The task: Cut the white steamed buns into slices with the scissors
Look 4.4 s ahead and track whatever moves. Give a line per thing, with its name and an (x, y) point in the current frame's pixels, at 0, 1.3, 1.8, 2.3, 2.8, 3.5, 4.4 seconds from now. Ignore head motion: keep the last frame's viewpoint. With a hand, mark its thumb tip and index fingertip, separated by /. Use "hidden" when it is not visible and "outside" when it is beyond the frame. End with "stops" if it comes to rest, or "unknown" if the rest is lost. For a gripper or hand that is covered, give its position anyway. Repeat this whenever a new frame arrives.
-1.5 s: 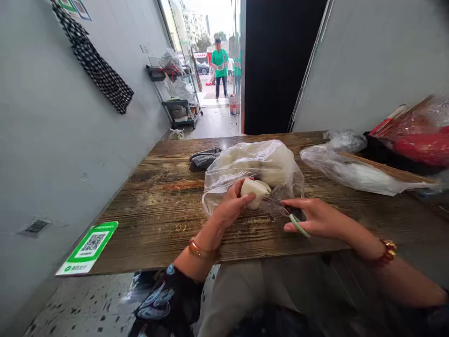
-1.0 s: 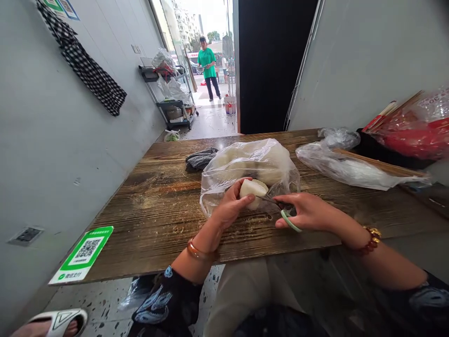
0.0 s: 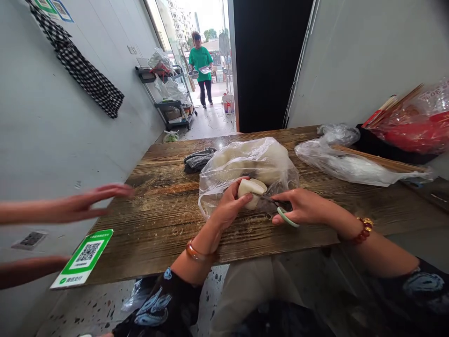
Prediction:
white steamed bun: (252, 192) (257, 196) (257, 196) (255, 198) (259, 196) stops
small pale green scissors: (279, 209) (288, 211) (285, 210) (286, 210) (288, 210) (286, 210) (280, 210)
left hand: (253, 196)/(249, 179) (255, 197)/(261, 189) (259, 200)/(260, 192) (259, 201)/(258, 196) (255, 195)/(260, 192) stops
right hand: (273, 222)/(270, 208) (280, 223)/(276, 204) (277, 224)/(271, 204) (278, 220)/(275, 208) (281, 221)/(279, 205) (277, 219)/(274, 207) (271, 221)/(273, 213)

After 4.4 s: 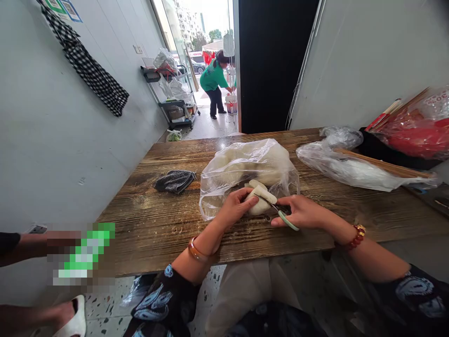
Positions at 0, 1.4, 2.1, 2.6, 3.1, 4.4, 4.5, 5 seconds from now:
small pale green scissors: (280, 213) (279, 204) (289, 213) (284, 212) (283, 212) (284, 211) (284, 211) (279, 209)
left hand: (260, 198)/(262, 194) (252, 190)/(254, 190) (253, 194)/(254, 187) (255, 197)/(255, 189) stops
right hand: (270, 223)/(273, 215) (269, 209)/(271, 209) (281, 225)/(281, 205) (277, 227)/(275, 206) (273, 226)/(272, 206) (275, 224)/(274, 207) (275, 225)/(272, 206) (268, 221)/(267, 208)

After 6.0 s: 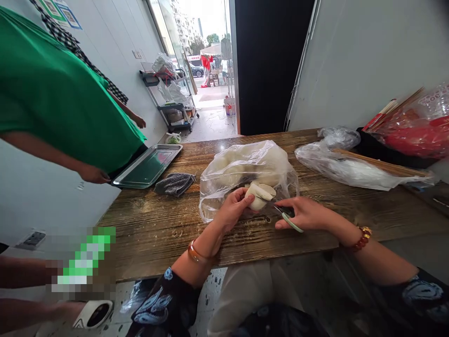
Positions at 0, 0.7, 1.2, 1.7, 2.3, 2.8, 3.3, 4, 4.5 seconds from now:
white steamed bun: (258, 196) (258, 197) (259, 197) (258, 198) (257, 196) (254, 196) (248, 192) stops
small pale green scissors: (284, 213) (281, 211) (279, 212) (277, 209) (273, 208) (273, 205) (281, 206) (283, 215) (280, 214)
left hand: (256, 196)/(257, 195) (258, 198)/(257, 197) (257, 197)/(257, 196) (256, 197)/(257, 196) (255, 195)/(255, 194) (251, 193)/(253, 193) (244, 186)/(248, 186) (250, 193)/(249, 184) (251, 194)/(249, 184)
right hand: (275, 226)/(272, 209) (272, 220)/(277, 217) (270, 223)/(269, 211) (267, 218)/(274, 217) (263, 217)/(272, 214) (261, 210)/(269, 212) (271, 213)/(272, 208) (273, 224)/(274, 209) (269, 225)/(271, 207)

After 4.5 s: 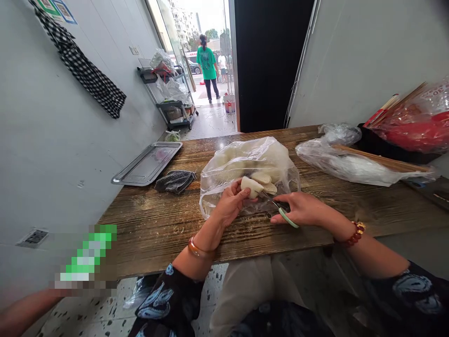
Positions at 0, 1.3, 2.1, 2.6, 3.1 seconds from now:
white steamed bun: (250, 187) (250, 188) (254, 187) (258, 196) (255, 192)
left hand: (252, 190)/(250, 180) (252, 190)/(251, 181) (251, 190)/(253, 186) (254, 202)/(253, 193) (253, 197)/(253, 190)
right hand: (270, 221)/(272, 204) (271, 215)/(276, 214) (273, 215)/(275, 209) unknown

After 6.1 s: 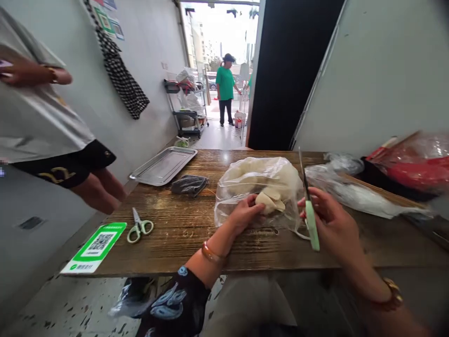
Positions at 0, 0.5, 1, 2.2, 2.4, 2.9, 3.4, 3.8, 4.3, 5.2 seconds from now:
large green and black scissors: (309, 206) (333, 259) (317, 258) (304, 236) (304, 234) (304, 236) (305, 235) (305, 237) (306, 236) (299, 233)
left hand: (266, 207)/(265, 201) (268, 205)/(268, 200) (268, 205)/(268, 199) (273, 210)/(272, 203) (274, 209)/(273, 203) (273, 209)/(272, 205) (271, 206)/(274, 205) (271, 208)/(273, 207) stops
right hand: (304, 209)/(304, 191) (335, 257)/(321, 236) (312, 272)/(304, 239) (297, 251)/(289, 216) (296, 248)/(287, 219) (298, 242)/(290, 224) (298, 243)/(291, 224) (300, 244)/(291, 224) (301, 249)/(290, 223) (292, 246)/(284, 218)

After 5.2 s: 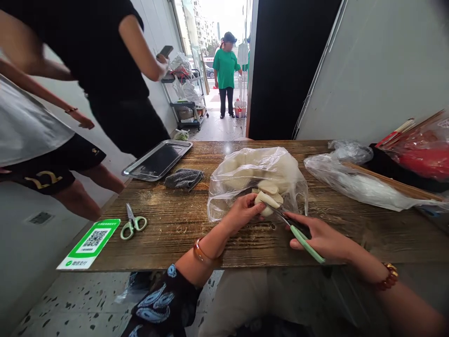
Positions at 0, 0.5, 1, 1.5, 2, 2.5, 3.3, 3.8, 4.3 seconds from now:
white steamed bun: (267, 203) (265, 203) (266, 201) (263, 201) (254, 194) (253, 191) (253, 191) (256, 191) (258, 193)
large green and black scissors: (295, 229) (294, 228) (292, 225) (286, 220) (284, 213) (290, 216) (297, 231) (295, 227) (293, 225)
left hand: (269, 205)/(269, 204) (269, 205)/(267, 207) (264, 199)/(266, 201) (263, 200)/(262, 203) (253, 192)/(255, 190) (253, 193)/(253, 188) (252, 193)/(250, 187) (255, 195)/(252, 189) (256, 196)/(253, 190)
right hand: (288, 243)/(281, 213) (287, 234)/(282, 216) (285, 233)/(280, 213) (279, 228)/(271, 213) (277, 219)/(271, 210) (282, 226)/(275, 211) (290, 242)/(286, 217) (288, 240)/(283, 213) (285, 240)/(280, 210)

